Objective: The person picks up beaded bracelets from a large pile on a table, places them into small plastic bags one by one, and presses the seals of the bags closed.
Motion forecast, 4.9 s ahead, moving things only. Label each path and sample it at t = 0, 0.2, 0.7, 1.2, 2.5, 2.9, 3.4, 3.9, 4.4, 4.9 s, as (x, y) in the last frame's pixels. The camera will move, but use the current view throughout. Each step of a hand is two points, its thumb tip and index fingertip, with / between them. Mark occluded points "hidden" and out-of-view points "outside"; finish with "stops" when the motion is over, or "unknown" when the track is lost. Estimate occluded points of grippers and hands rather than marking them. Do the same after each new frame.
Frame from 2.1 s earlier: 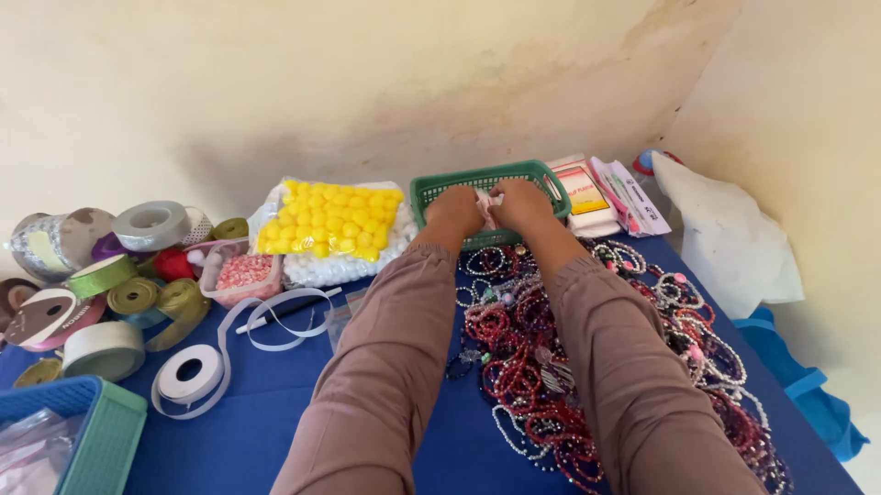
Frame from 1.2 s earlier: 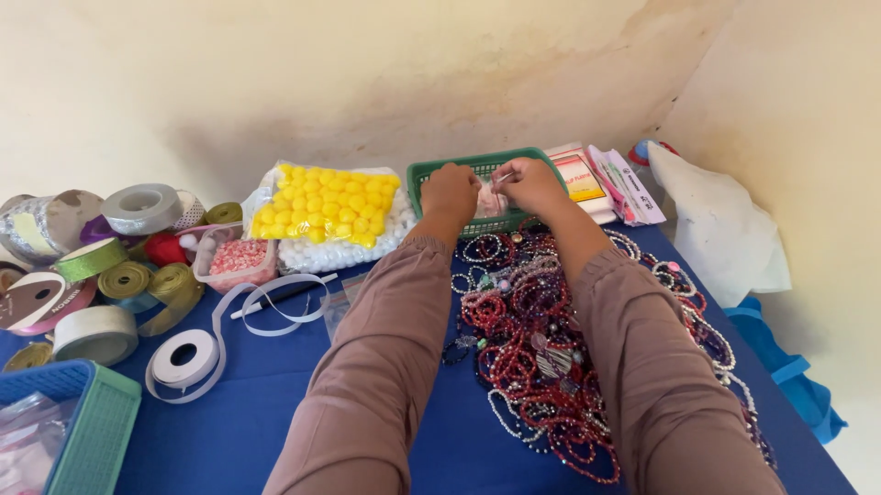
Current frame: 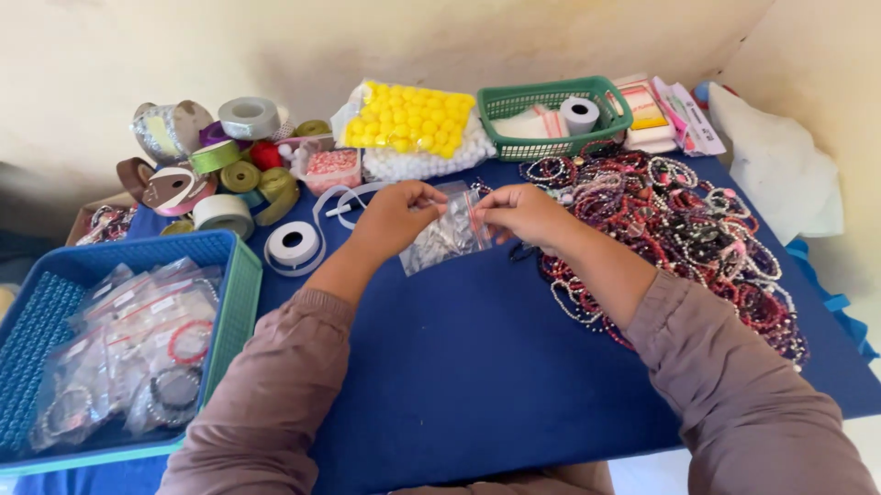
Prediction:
small clear zip bag with red seal: (446, 234) (439, 255) (438, 258) (408, 249) (413, 245) (411, 245) (410, 246) (410, 246) (411, 248) (418, 259)
left hand: (443, 211)/(442, 204) (434, 236)/(429, 228) (431, 255)/(432, 230) (446, 256)/(438, 247) (443, 256)/(444, 258) stops
right hand: (480, 213)/(474, 217) (464, 239)/(460, 247) (461, 250)/(453, 250) (458, 255)/(449, 251) (452, 263)/(454, 259) (453, 260)/(455, 256) (454, 259)/(456, 256) (455, 261)/(458, 257) (457, 261)/(461, 256) (461, 258)/(455, 252)

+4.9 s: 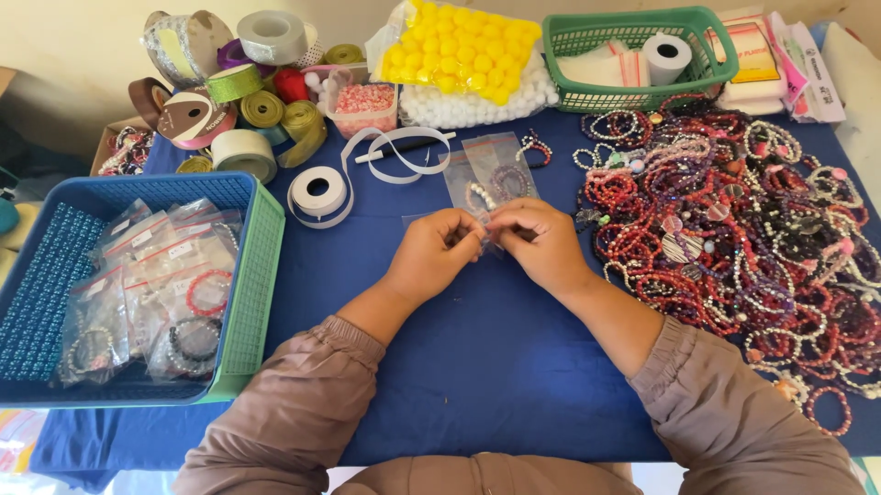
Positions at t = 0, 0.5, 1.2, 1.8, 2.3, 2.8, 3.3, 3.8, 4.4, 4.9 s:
small clear zip bag with red seal: (449, 231) (471, 260) (492, 284) (501, 295) (498, 293) (499, 316) (468, 308) (479, 214) (474, 205) (466, 214)
left hand: (480, 235)/(481, 239) (471, 224)/(476, 196) (477, 242)/(478, 239) (471, 244)/(470, 254) (490, 261)/(490, 266) (475, 253)/(477, 268) (476, 249)/(468, 261) (484, 267)/(469, 179) (465, 230)/(458, 207) (426, 219)/(442, 200)
right hand: (499, 233)/(492, 227) (497, 228)/(485, 227) (496, 243)/(496, 245) (511, 218)/(506, 255) (523, 225)/(526, 253) (498, 261)/(489, 267) (505, 263)/(504, 268) (499, 235)/(492, 227) (501, 227)/(494, 219) (506, 220)/(504, 212)

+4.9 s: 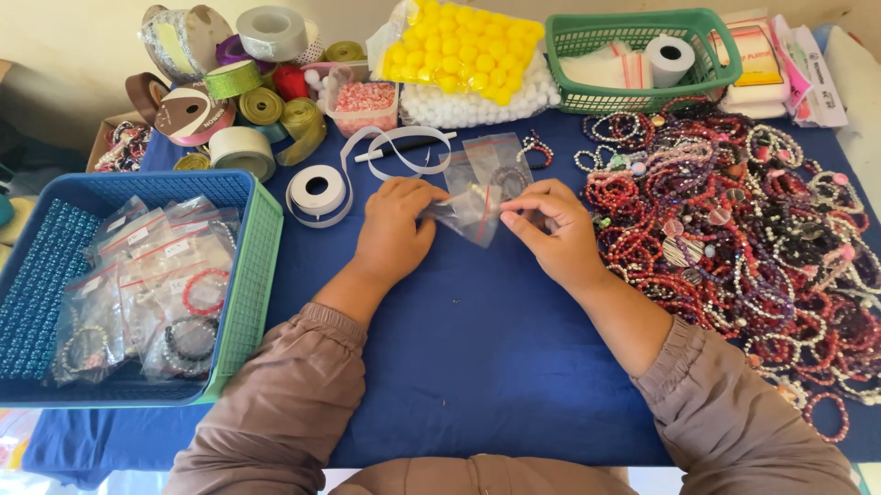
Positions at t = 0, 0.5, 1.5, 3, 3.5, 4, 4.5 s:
small clear zip bag with red seal: (465, 213) (450, 220) (437, 211) stops
black beaded bracelet with pale charm: hidden hidden hidden (807, 155) (751, 137) (719, 142) (582, 198)
left hand: (426, 217)/(443, 198) (398, 199)/(427, 164) (638, 222)/(656, 216) (774, 157)/(765, 153) (741, 104)/(750, 110) (687, 107)/(693, 119) (554, 174)/(554, 157)
right hand: (507, 219)/(505, 211) (502, 228)/(499, 219) (692, 189)/(696, 176) (852, 124)/(858, 124) (769, 150)/(773, 131) (784, 129)/(764, 129) (656, 181)/(649, 170)

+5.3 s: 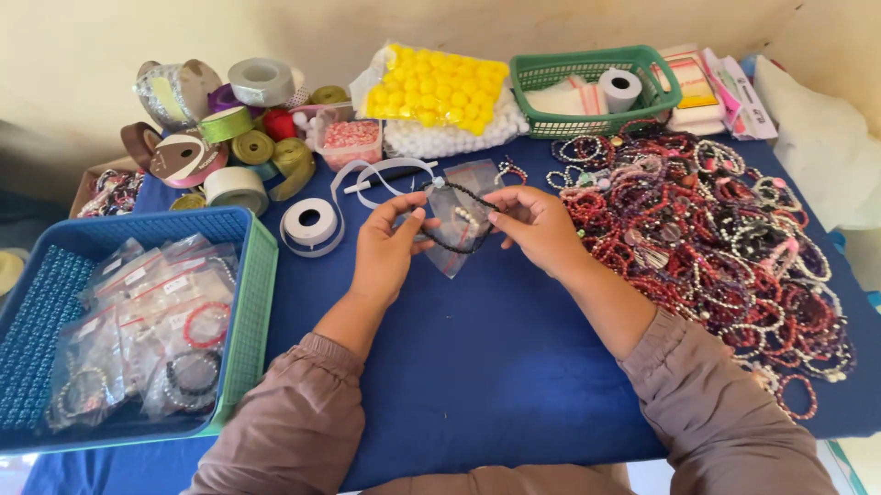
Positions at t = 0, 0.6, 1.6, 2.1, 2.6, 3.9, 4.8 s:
black beaded bracelet with pale charm: (456, 217) (450, 232) (458, 239) (463, 239) (467, 233) (462, 223) (454, 222)
left hand: (419, 212)/(424, 197) (451, 242)/(455, 201) (446, 232)/(450, 212) (457, 237)/(456, 220) (451, 233)/(453, 215) (456, 236)/(458, 227) (446, 231)/(446, 228)
right hand: (490, 216)/(484, 201) (469, 243)/(466, 230) (475, 234)/(479, 218) (480, 227)/(474, 219) (461, 267)/(470, 232) (477, 231)/(480, 221) (460, 258)/(463, 213)

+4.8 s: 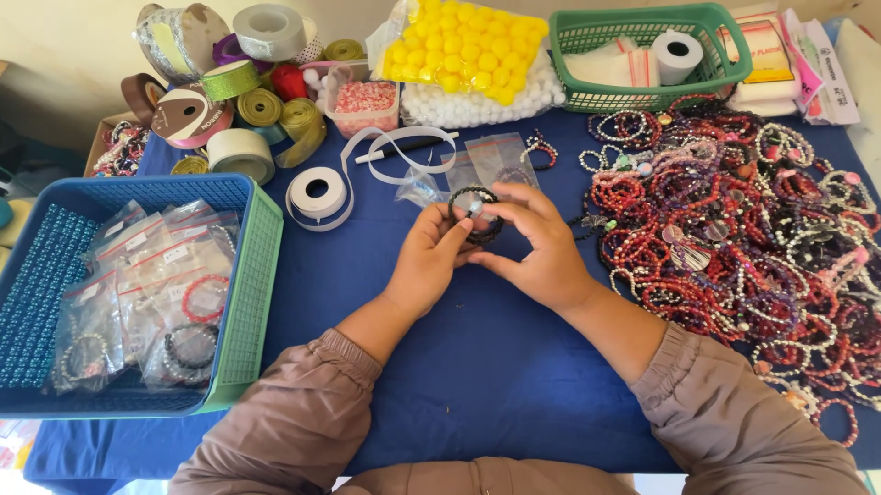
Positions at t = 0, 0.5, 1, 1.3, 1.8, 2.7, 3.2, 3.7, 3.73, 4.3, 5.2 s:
small clear zip bag with red seal: (425, 195) (425, 195) (425, 195) (425, 195) (456, 226) (461, 240) (449, 221) (458, 229) (457, 229) (476, 225) (486, 251)
black beaded bracelet with pale charm: (475, 214) (478, 220) (478, 222) (482, 218) (497, 201) (499, 201) (493, 211) (480, 223) stops
left hand: (465, 222)/(466, 218) (470, 228)/(468, 222) (468, 221)/(464, 211) (466, 220)/(463, 206) (441, 256)/(464, 188) (472, 282)/(466, 215) (472, 253)/(448, 190) (475, 262)/(461, 200) (476, 262)/(461, 199) (492, 243)/(469, 189) (473, 228)/(466, 190)
right hand: (478, 258)/(485, 208) (481, 252)/(486, 229) (483, 253)/(480, 229) (491, 242)/(495, 225) (504, 223)/(513, 211) (506, 223)/(515, 211) (505, 236)/(510, 222) (495, 247)/(493, 220) (496, 247)/(496, 214) (510, 217)/(515, 200) (505, 217)/(498, 189)

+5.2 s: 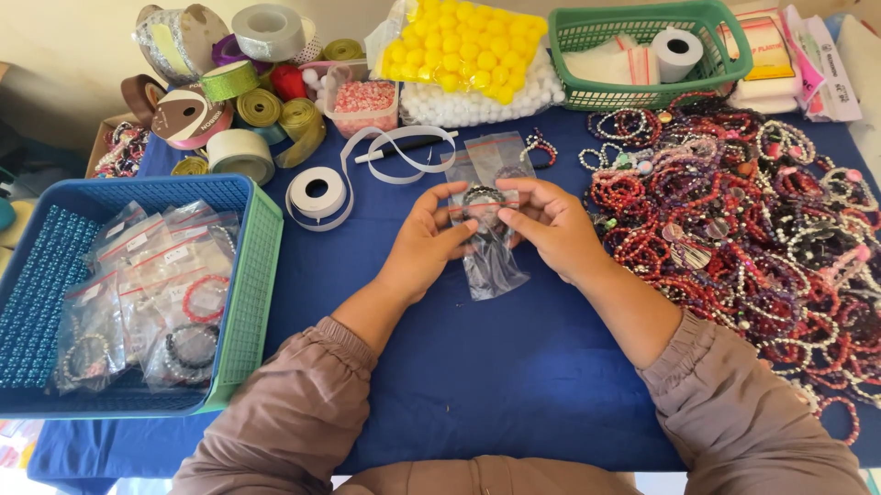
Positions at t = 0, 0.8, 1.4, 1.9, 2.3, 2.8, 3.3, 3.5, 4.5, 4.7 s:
small clear zip bag with red seal: (487, 247) (491, 204) (485, 232) (481, 232) (476, 262) (474, 264) (476, 268) (476, 265) stops
black beaded bracelet with pale charm: (485, 214) (500, 193) (485, 229) (482, 257) (476, 284) stops
left hand: (473, 224)/(466, 187) (502, 262)/(490, 211) (468, 211)/(479, 195) (453, 198)/(476, 194) (478, 221)/(487, 218) (481, 227)/(481, 223) stops
right hand: (506, 213)/(499, 185) (530, 186)/(528, 163) (515, 202)/(510, 179) (520, 199)/(514, 184) (502, 219)/(498, 222) (499, 221)/(497, 222) (498, 226)/(500, 226) (499, 225)/(503, 227) stops

